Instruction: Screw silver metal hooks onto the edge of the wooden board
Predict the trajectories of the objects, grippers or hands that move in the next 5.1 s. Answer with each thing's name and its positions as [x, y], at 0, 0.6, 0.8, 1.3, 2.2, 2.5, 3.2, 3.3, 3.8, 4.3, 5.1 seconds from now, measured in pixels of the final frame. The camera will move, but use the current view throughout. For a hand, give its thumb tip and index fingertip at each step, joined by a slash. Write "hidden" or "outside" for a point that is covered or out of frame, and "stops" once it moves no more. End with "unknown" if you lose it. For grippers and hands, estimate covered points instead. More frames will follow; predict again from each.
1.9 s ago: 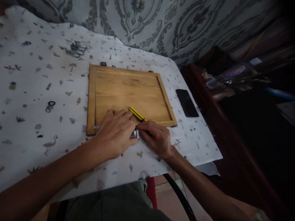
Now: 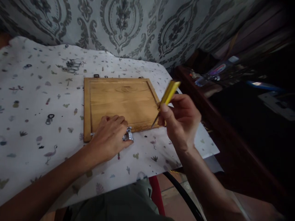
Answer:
yellow and black screwdriver: [165, 102] [146, 113] [144, 114] [143, 114] [146, 121] [146, 121] [146, 119] [147, 119] [148, 119] [149, 117] [153, 118]
right hand: [158, 104]/[162, 104] [143, 118]/[148, 115] [140, 118]/[145, 115] [140, 118]/[145, 115] [134, 123]/[139, 120] [135, 125]/[137, 119] [145, 121]/[136, 117] [148, 121]/[136, 117] [144, 122]/[141, 119] [146, 119]/[148, 119] [152, 122]/[152, 121]

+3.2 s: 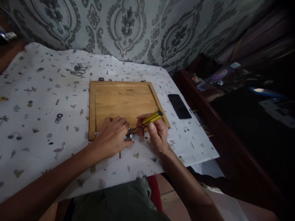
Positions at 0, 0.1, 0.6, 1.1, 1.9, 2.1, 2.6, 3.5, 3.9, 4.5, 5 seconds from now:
yellow and black screwdriver: [147, 122] [147, 121] [149, 121] [149, 119] [153, 121] [152, 120] [155, 122] [153, 118] [152, 118] [149, 119] [142, 118]
right hand: [145, 123]/[137, 119] [148, 123]/[137, 119] [144, 124]/[142, 121] [146, 121]/[148, 121] [151, 124]/[152, 123] [156, 121]/[148, 111] [156, 120]/[157, 121] [154, 115]/[156, 119] [153, 115]/[155, 119] [150, 120]/[143, 112] [135, 119]/[144, 116]

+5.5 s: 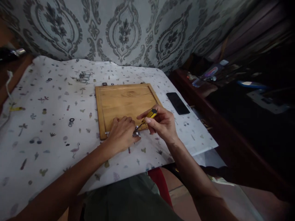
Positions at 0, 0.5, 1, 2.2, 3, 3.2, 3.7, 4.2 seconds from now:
right hand: [142, 120]/[150, 120] [149, 118]/[147, 118] [152, 117]/[145, 112] [155, 112]/[152, 109] [152, 117]/[155, 112] [153, 115]/[149, 109] [150, 114]/[154, 113] [148, 113]/[145, 109]

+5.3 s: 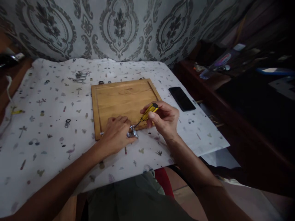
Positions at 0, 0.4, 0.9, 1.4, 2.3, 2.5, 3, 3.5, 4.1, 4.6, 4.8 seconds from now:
right hand: [148, 113]/[148, 110] [146, 114]/[147, 112] [143, 121]/[148, 114] [143, 121]/[144, 117] [143, 120]/[144, 113] [143, 121]/[144, 114] [145, 117]/[144, 112] [143, 118]/[143, 113] [140, 121]/[146, 116] [143, 120]/[142, 115] [142, 120]/[145, 116]

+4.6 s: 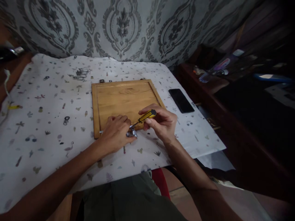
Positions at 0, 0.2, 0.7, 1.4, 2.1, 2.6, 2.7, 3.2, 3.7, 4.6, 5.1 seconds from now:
yellow and black screwdriver: [144, 117] [145, 117] [146, 117] [152, 115] [148, 118] [146, 117] [146, 118] [148, 118] [147, 119] [145, 120] [148, 117]
right hand: [143, 119]/[143, 114] [143, 120]/[145, 115] [142, 120]/[147, 115] [153, 114]/[157, 114] [146, 117]/[150, 116] [144, 119]/[145, 113] [144, 119]/[142, 112] [142, 121]/[147, 117] [148, 121]/[145, 115] [141, 125]/[142, 119] [144, 122]/[143, 118]

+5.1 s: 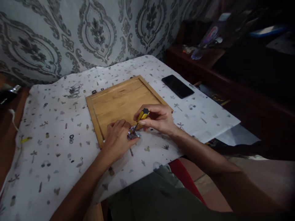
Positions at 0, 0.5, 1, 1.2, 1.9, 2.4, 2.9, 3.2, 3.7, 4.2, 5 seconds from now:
yellow and black screwdriver: [141, 118] [141, 115] [141, 116] [142, 115] [144, 113] [142, 115] [141, 117] [142, 118] [144, 113] [142, 114] [142, 116]
right hand: [137, 124]/[137, 119] [137, 118]/[135, 113] [135, 123]/[140, 117] [136, 124]/[141, 116] [140, 114]/[140, 113] [137, 120]/[140, 117] [138, 123]/[135, 117] [136, 127]/[140, 123] [138, 115]/[140, 113] [135, 119]/[139, 118] [136, 122]/[139, 118]

